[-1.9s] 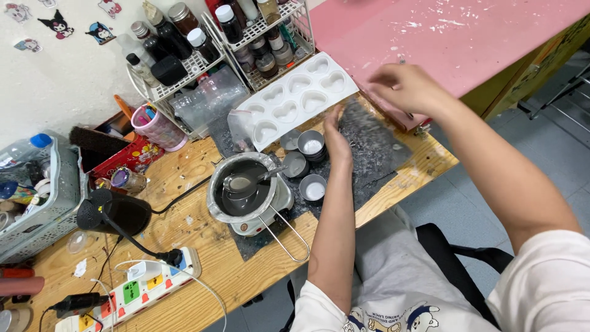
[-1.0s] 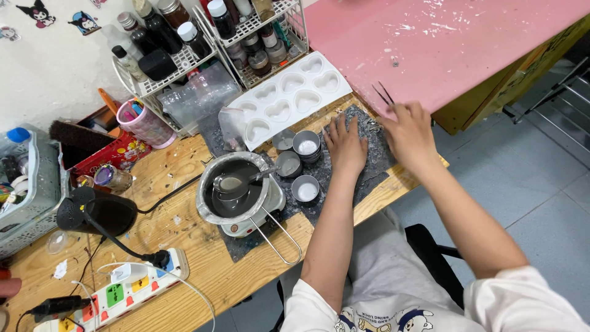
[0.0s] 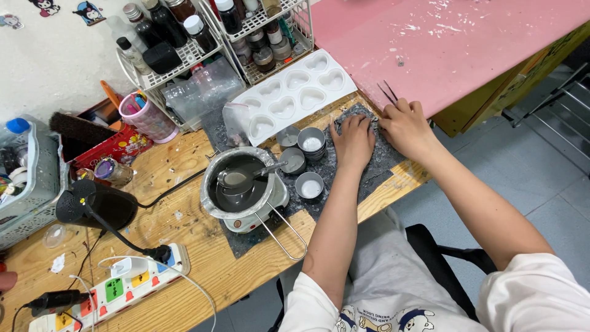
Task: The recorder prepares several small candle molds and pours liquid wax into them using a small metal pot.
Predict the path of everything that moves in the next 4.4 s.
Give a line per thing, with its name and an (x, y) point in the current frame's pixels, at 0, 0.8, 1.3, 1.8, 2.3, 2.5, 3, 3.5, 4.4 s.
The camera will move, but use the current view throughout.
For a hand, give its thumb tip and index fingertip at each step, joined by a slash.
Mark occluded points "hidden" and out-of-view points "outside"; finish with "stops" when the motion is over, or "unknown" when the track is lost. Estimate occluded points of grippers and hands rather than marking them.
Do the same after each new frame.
left hand: (371, 133)/(368, 121) (381, 140)/(369, 116) (380, 140)/(368, 114) (380, 141)/(367, 114) (374, 139)/(363, 118) (375, 138)/(364, 118) (376, 135)/(366, 115) (371, 127)/(369, 114) (402, 148)/(399, 133)
right hand: (385, 133)/(382, 126) (381, 132)/(380, 124) (378, 133)/(377, 127) (382, 139)/(376, 123) (378, 119)/(378, 117) (375, 111)/(378, 107) (383, 152)/(379, 144) (427, 136)/(434, 127) (419, 139)/(419, 132)

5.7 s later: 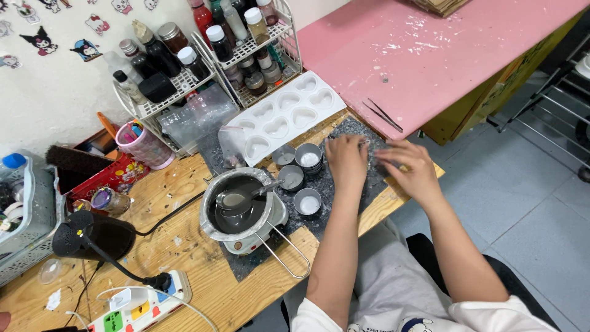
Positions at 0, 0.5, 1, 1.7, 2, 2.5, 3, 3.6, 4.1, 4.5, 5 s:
small metal wick tab: (384, 78) (382, 75) (380, 99) (376, 142) (375, 141) (381, 141) (378, 139) hidden hidden hidden hidden
left hand: (370, 146)/(366, 143) (351, 143)/(346, 130) (356, 136)/(355, 127) (371, 141)/(372, 134) (371, 142)/(372, 134) (373, 146)/(377, 138) (372, 146)/(375, 138) (345, 146)/(353, 136) (354, 145)/(357, 139) (375, 138)/(379, 129) (378, 144)/(380, 132)
right hand: (387, 160)/(383, 153) (377, 88)/(380, 71) (374, 97)/(373, 94) (379, 146)/(381, 141) (381, 146)/(380, 140) (385, 146)/(391, 138) (385, 144)/(390, 136) (371, 127)/(370, 124) (367, 143)/(369, 138) (378, 142)/(381, 137) (384, 137)/(384, 136)

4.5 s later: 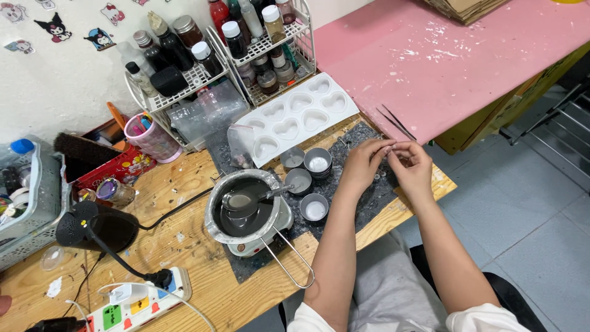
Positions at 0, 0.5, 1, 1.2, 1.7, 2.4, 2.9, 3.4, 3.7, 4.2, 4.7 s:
left hand: (387, 149)/(392, 139) (390, 155)/(393, 143) (385, 148)/(386, 146) (385, 146)/(385, 143) (373, 146)/(376, 141) (375, 156)/(373, 152) (383, 148)/(383, 141) (386, 149)/(384, 133) (389, 150)/(387, 141) stops
right hand: (390, 153)/(393, 147) (396, 148)/(397, 147) (394, 150)/(395, 148) (394, 149)/(394, 146) (395, 140)/(398, 136) (383, 154)/(383, 144) (387, 150)/(390, 141) (392, 148)/(393, 143) (394, 146)/(397, 145) (397, 144)/(398, 141) (400, 144)/(403, 141)

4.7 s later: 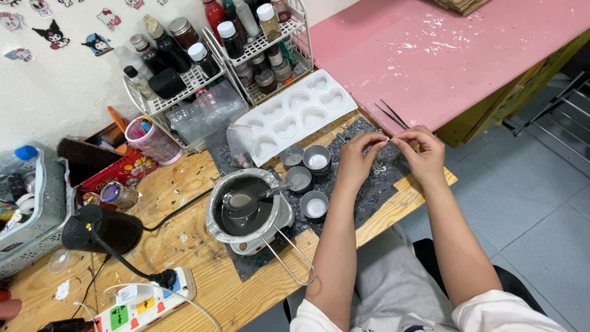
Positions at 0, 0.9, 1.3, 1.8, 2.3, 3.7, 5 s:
left hand: (386, 144)/(385, 137) (368, 150)/(369, 146) (370, 154)/(369, 148) (368, 151)/(366, 149) (365, 147)/(363, 144) (371, 147)/(367, 135) (376, 142)/(375, 138)
right hand: (395, 141)/(398, 138) (392, 142)/(394, 138) (393, 141)/(394, 134) (379, 149)/(379, 144) (377, 148)/(378, 142) (390, 133)/(391, 127) (388, 157)/(389, 151)

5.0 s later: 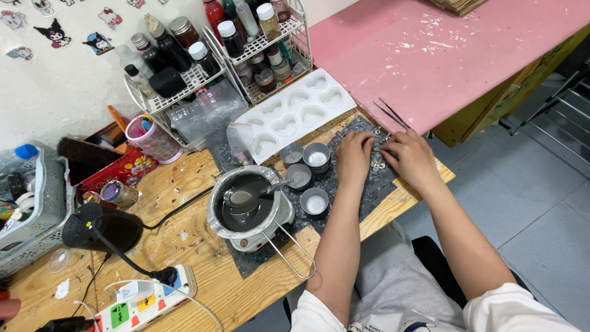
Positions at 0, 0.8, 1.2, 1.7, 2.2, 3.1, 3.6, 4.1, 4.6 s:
left hand: (372, 139)/(371, 135) (377, 141)/(377, 135) (377, 140)/(377, 135) (378, 140)/(374, 134) (375, 141)/(369, 128) (369, 168)/(368, 165) (376, 153)/(373, 150) (378, 146)/(377, 143) (377, 142)/(375, 140)
right hand: (384, 154)/(385, 149) (393, 145)/(395, 140) (393, 144)/(390, 132) (380, 137)/(381, 129) (382, 133)/(385, 128) (381, 172)/(380, 163) (396, 155)/(394, 147) (399, 147)/(400, 140) (395, 143)/(400, 136)

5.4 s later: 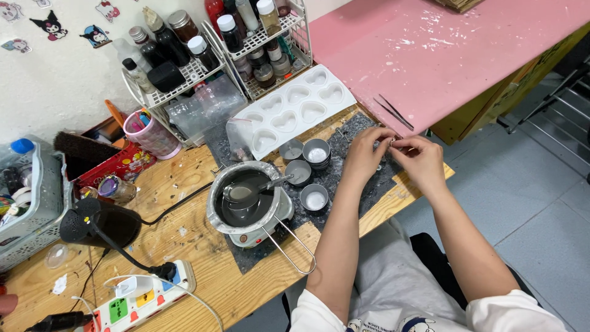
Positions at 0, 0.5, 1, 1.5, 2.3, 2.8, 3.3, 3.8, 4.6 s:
left hand: (389, 142)/(392, 133) (387, 142)/(389, 133) (387, 158)/(378, 159) (385, 143)/(380, 144) (391, 140)/(391, 136) (387, 145)/(383, 131) (380, 152)/(377, 150) (381, 148)/(378, 146) (379, 141)/(376, 134)
right hand: (393, 150)/(395, 143) (391, 152)/(395, 147) (392, 151)/(398, 144) (396, 148)/(398, 143) (398, 135)/(398, 131) (394, 137)/(395, 132) (393, 143)/(392, 138) (389, 160)/(393, 155) (385, 159)/(387, 154)

